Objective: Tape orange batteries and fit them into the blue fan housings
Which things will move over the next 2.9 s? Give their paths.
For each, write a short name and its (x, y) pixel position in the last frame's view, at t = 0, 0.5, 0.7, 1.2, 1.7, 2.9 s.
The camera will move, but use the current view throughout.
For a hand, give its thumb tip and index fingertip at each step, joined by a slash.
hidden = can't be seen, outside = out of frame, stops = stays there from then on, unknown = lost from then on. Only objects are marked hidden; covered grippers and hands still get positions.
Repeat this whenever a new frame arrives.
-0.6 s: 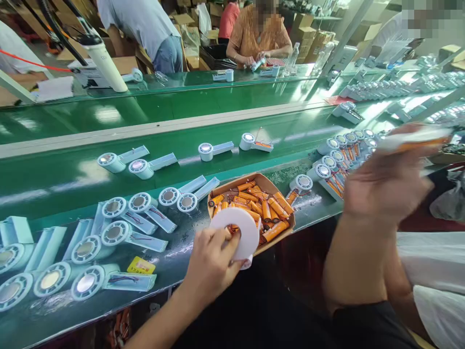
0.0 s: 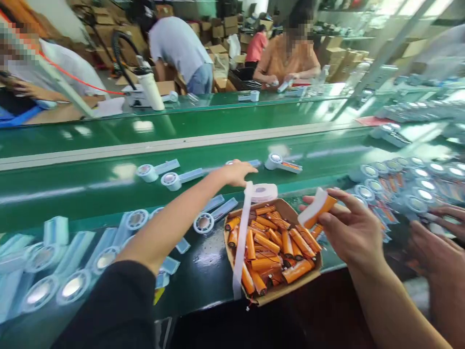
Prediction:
white tape roll: (263, 192) (263, 192) (263, 192) (263, 192) (263, 192) (169, 276)
orange battery: (319, 210) (271, 154) (256, 157) (249, 165) (268, 166) (268, 166)
left hand: (249, 187)/(259, 173) (233, 174)/(236, 173) (239, 169)/(240, 169) (246, 161)/(246, 160) (253, 160)/(251, 154) (155, 298)/(164, 271)
right hand: (318, 215)/(323, 195) (268, 162)/(268, 150) (256, 161)/(252, 157) (251, 171)/(246, 168) (260, 162)/(258, 160) (267, 246)/(264, 240)

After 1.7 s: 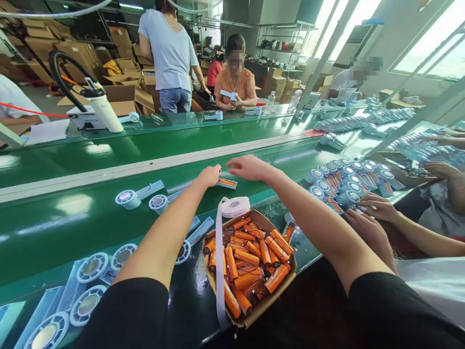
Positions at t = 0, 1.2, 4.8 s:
white tape roll: (235, 207) (138, 337) (251, 250)
left hand: (224, 177)/(221, 171) outside/(131, 333) (226, 190)/(223, 184)
right hand: (230, 179)/(227, 177) (246, 263)/(244, 257) (236, 186)/(237, 179)

